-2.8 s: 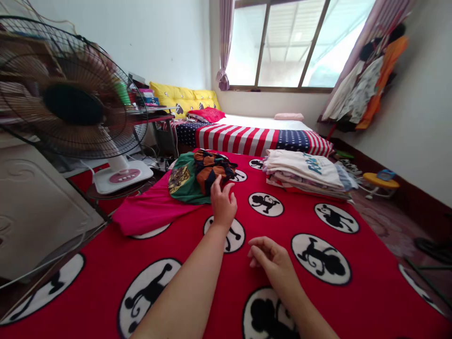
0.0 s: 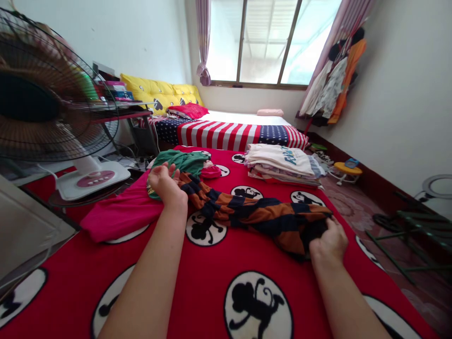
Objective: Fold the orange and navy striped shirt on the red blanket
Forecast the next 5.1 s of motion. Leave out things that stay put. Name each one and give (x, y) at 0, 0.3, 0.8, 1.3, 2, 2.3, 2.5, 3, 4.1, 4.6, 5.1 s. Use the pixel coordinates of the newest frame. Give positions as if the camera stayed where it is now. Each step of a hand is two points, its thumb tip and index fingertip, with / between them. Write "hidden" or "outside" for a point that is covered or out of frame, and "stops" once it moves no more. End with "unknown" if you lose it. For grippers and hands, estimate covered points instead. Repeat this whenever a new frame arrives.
orange and navy striped shirt: (254, 214) (251, 214) (234, 186) (224, 188) (230, 187) (241, 207) (244, 241) (232, 245) (244, 206) (263, 205) (259, 212)
left hand: (165, 167)/(163, 167) (253, 195)/(250, 182) (207, 161)/(205, 159) (218, 171)/(216, 167) (225, 173)/(226, 180) (302, 263)/(309, 260) (270, 202)/(275, 198) (246, 235)/(258, 210) (206, 180)/(203, 174) (187, 159)/(183, 158) (212, 184)/(207, 176)
right hand: (326, 217)/(330, 217) (300, 206)/(309, 198) (296, 207)/(308, 201) (280, 214)/(282, 206) (268, 214)/(261, 215) (280, 214)/(269, 205) (278, 222)/(275, 200) (277, 302)/(238, 267) (265, 225)/(260, 224) (358, 217)/(367, 215) (297, 211)/(303, 201)

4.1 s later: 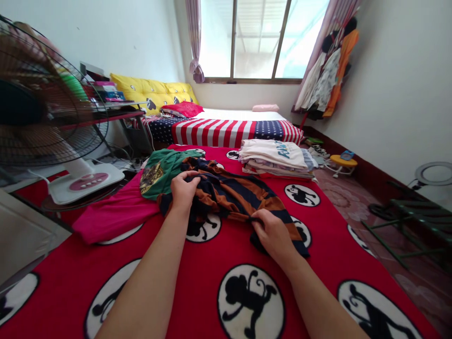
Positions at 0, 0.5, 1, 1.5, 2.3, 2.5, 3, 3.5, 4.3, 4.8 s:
orange and navy striped shirt: (237, 201) (254, 198) (251, 206) (256, 204) (259, 250) (258, 250) (254, 235) (255, 240) (255, 239) (257, 237)
left hand: (198, 177)/(195, 171) (176, 156)/(172, 155) (205, 181)/(199, 173) (209, 202)/(216, 194) (214, 190)/(209, 179) (219, 202)/(213, 196) (211, 172)/(197, 153) (228, 198)/(224, 186) (228, 199)/(223, 187) (221, 221)/(221, 205)
right hand: (259, 219)/(254, 218) (348, 206)/(356, 203) (288, 203)/(294, 193) (247, 222)/(243, 222) (289, 206)/(302, 192) (286, 208)/(301, 195) (295, 196)/(318, 179) (271, 215)/(271, 205) (271, 214)/(272, 204) (291, 222)/(288, 213)

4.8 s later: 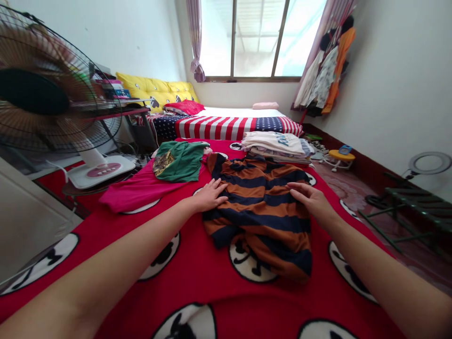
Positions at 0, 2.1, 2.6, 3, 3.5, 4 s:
orange and navy striped shirt: (260, 209) (260, 240) (252, 231) (262, 231) (258, 233) (262, 226)
left hand: (227, 197)/(227, 186) (251, 223)/(252, 205) (220, 174)/(215, 166) (196, 175)/(195, 171) (233, 176)/(229, 172) (225, 161)/(226, 159)
right hand: (289, 192)/(287, 188) (302, 193)/(310, 182) (287, 180)/(292, 181) unknown

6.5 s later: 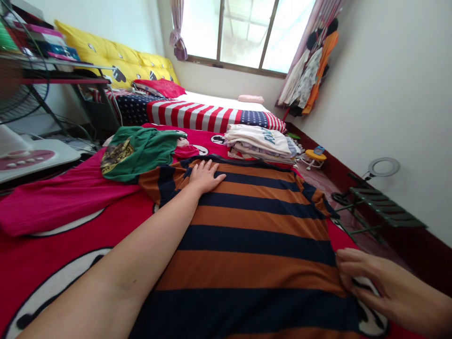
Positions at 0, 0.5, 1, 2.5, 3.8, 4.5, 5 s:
orange and navy striped shirt: hidden (252, 236) (254, 236) (246, 245) (245, 241) stops

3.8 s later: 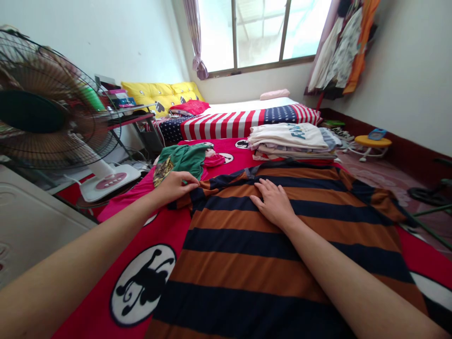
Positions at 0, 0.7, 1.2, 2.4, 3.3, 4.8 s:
left hand: (198, 184)/(199, 185) (206, 167)/(207, 166) (224, 171)/(225, 168) (198, 178)/(188, 179) (175, 169)/(173, 176) (202, 181)/(201, 180)

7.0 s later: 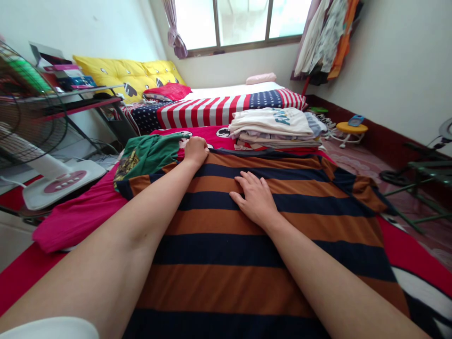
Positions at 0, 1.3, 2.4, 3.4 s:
orange and navy striped shirt: (261, 235) (256, 247) (258, 254) (257, 254)
left hand: (206, 148)/(207, 147) (227, 206)/(227, 187) (140, 188)/(142, 177) (144, 159)/(142, 158)

